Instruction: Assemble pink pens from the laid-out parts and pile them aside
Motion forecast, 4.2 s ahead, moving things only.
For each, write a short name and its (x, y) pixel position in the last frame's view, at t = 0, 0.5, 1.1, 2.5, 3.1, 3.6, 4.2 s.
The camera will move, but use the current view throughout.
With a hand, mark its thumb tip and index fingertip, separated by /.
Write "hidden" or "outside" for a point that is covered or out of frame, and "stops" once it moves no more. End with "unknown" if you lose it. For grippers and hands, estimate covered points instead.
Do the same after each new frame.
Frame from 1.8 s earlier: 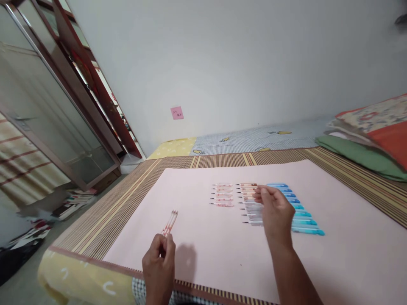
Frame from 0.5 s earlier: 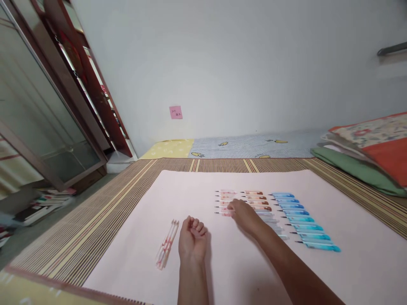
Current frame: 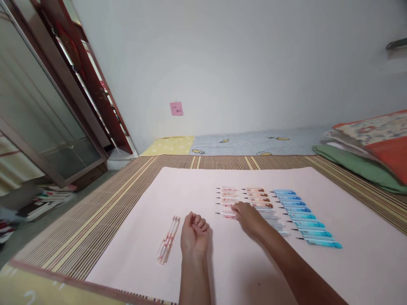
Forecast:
pink patterned pen barrel: (230, 216) (233, 226) (238, 228) stops
translucent pink pen tip section: hidden (222, 222) (206, 206) (219, 208) (225, 211) (226, 210) (216, 207)
white pen refill: hidden (227, 224) (228, 223) (245, 205) (238, 210) (240, 209) (231, 203)
left hand: (193, 211)/(193, 217) (204, 208)/(206, 211) (203, 209)/(205, 206) (213, 209)/(214, 209) (229, 211)/(225, 207) (232, 211)/(226, 209) (212, 206)/(213, 209)
right hand: (241, 216)/(235, 215) (241, 218)/(237, 220) (241, 217)/(238, 219) (261, 201)/(258, 206) (251, 203)/(244, 206) (254, 202)/(247, 207) (250, 205)/(243, 203)

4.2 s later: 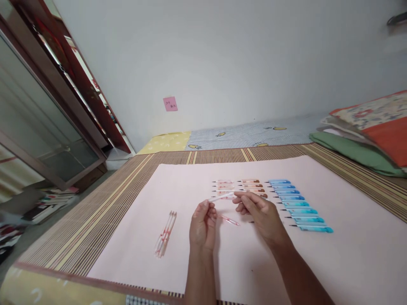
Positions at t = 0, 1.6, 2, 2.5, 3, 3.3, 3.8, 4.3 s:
pink patterned pen barrel: (230, 220) (243, 197) (245, 196) (243, 198) (240, 201) stops
translucent pink pen tip section: (209, 201) (205, 204) (209, 205) (213, 205) (214, 206) stops
white pen refill: (223, 197) (214, 198) (220, 201) (225, 202) (225, 204) hidden hidden hidden
left hand: (206, 200)/(206, 203) (201, 203)/(202, 205) (206, 203)/(206, 206) (212, 203)/(211, 206) (215, 203)/(213, 207) (220, 207)/(213, 200) (220, 206)/(215, 204) (220, 205)/(217, 203)
right hand: (241, 196)/(235, 195) (241, 196)/(242, 196) (244, 195)/(242, 194) (241, 198)/(239, 197) (241, 203)/(238, 199) (242, 197)/(241, 200) (241, 197)/(241, 202) (240, 196)/(242, 205)

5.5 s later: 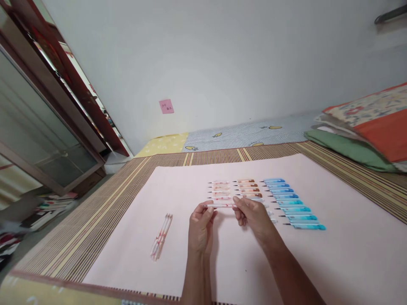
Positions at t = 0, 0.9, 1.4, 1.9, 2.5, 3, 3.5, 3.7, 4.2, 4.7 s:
pink patterned pen barrel: (228, 206) (226, 207) (215, 209) (182, 222) (174, 234) (170, 241) (166, 247) (163, 247) stops
translucent pink pen tip section: (211, 206) (206, 206) (199, 201) (185, 209) (177, 223) hidden hidden hidden hidden hidden
left hand: (213, 206)/(211, 203) (206, 204)/(205, 204) (208, 203)/(209, 206) (187, 217)/(184, 223) (170, 209)/(173, 210) (283, 249)/(278, 239) (271, 237)/(270, 231) (267, 235)/(266, 229) (261, 233)/(261, 230) (263, 233)/(263, 229)
right hand: (232, 196)/(236, 212) (228, 207)/(227, 208) (220, 212)/(222, 218) (219, 222)/(221, 228) (207, 233)/(205, 235) unknown

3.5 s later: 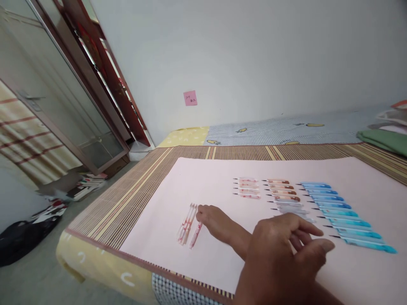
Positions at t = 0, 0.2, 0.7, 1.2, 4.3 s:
left hand: (333, 244)/(329, 237) (328, 240)/(323, 234) (321, 237)/(318, 234) (321, 238)/(317, 233) (328, 239)/(321, 237)

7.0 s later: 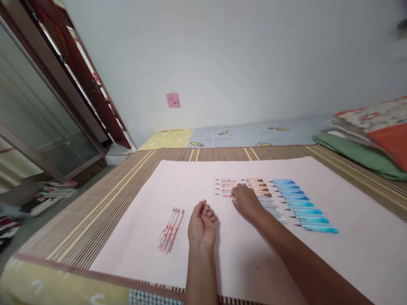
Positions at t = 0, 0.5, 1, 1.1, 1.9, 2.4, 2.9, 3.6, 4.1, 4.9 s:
pink patterned pen barrel: (228, 195) (228, 201) (228, 211) (231, 215) (238, 219) stops
translucent pink pen tip section: (219, 194) (219, 199) (222, 208) (224, 212) (224, 204) (218, 204) (220, 203) (232, 206) (233, 206) (214, 202)
white pen refill: hidden hidden (225, 210) (227, 213) (236, 215) (234, 214) (236, 215) (236, 215) (236, 215) (233, 215)
small metal spring: hidden hidden hidden hidden (238, 247) (238, 247) (238, 230) (238, 205) (235, 207) hidden
left hand: (202, 205)/(204, 205) (205, 206)/(207, 206) (204, 206)/(206, 206) (204, 206)/(206, 206) (211, 206)/(212, 203) (207, 206)/(210, 206) (209, 207)/(210, 203) (221, 209)/(222, 206) (222, 208)/(222, 208) (205, 205)/(210, 204)
right hand: (235, 203)/(232, 201) (231, 201)/(228, 199) (233, 212)/(231, 213) (235, 218)/(233, 218) (241, 208)/(239, 212) (244, 214)/(242, 221) (244, 242)/(235, 243) (242, 205)/(240, 205) (239, 207)/(234, 209) (247, 214)/(244, 220)

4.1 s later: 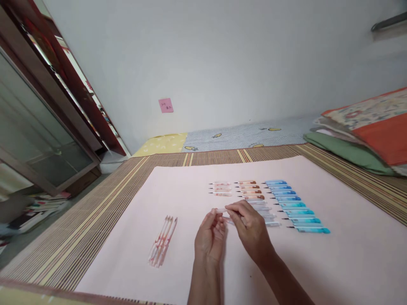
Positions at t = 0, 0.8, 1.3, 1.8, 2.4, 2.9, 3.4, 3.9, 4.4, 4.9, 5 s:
pink patterned pen barrel: (230, 222) (230, 222) (230, 222) (230, 222) (230, 222) (228, 221) (234, 207) (242, 200) (240, 202) (232, 207) (228, 208)
translucent pink pen tip section: (220, 210) (203, 207) (208, 208) (212, 209) (214, 209) (200, 208) (204, 209) (206, 210) stops
white pen refill: (228, 218) (227, 216) (233, 202) (229, 205) (225, 207) (203, 204) (214, 204) (217, 205) (218, 205) (217, 210) hidden
left hand: (215, 211)/(215, 211) (198, 209)/(203, 207) (203, 208)/(205, 211) (206, 208)/(207, 211) (214, 208)/(211, 203) (197, 208)/(200, 208) (200, 208)/(202, 210) (203, 207)/(202, 211) (202, 208)/(202, 210) (205, 205)/(207, 212) (204, 205)/(208, 214)
right hand: (230, 210)/(226, 211) (241, 215)/(238, 221) (248, 197)/(248, 200) (243, 199)/(242, 204) (236, 202)/(235, 209) (233, 216)/(231, 217) (232, 208)/(235, 208) (246, 198)/(244, 196) (246, 199)/(245, 197) (235, 206)/(234, 202) (236, 208)/(234, 204)

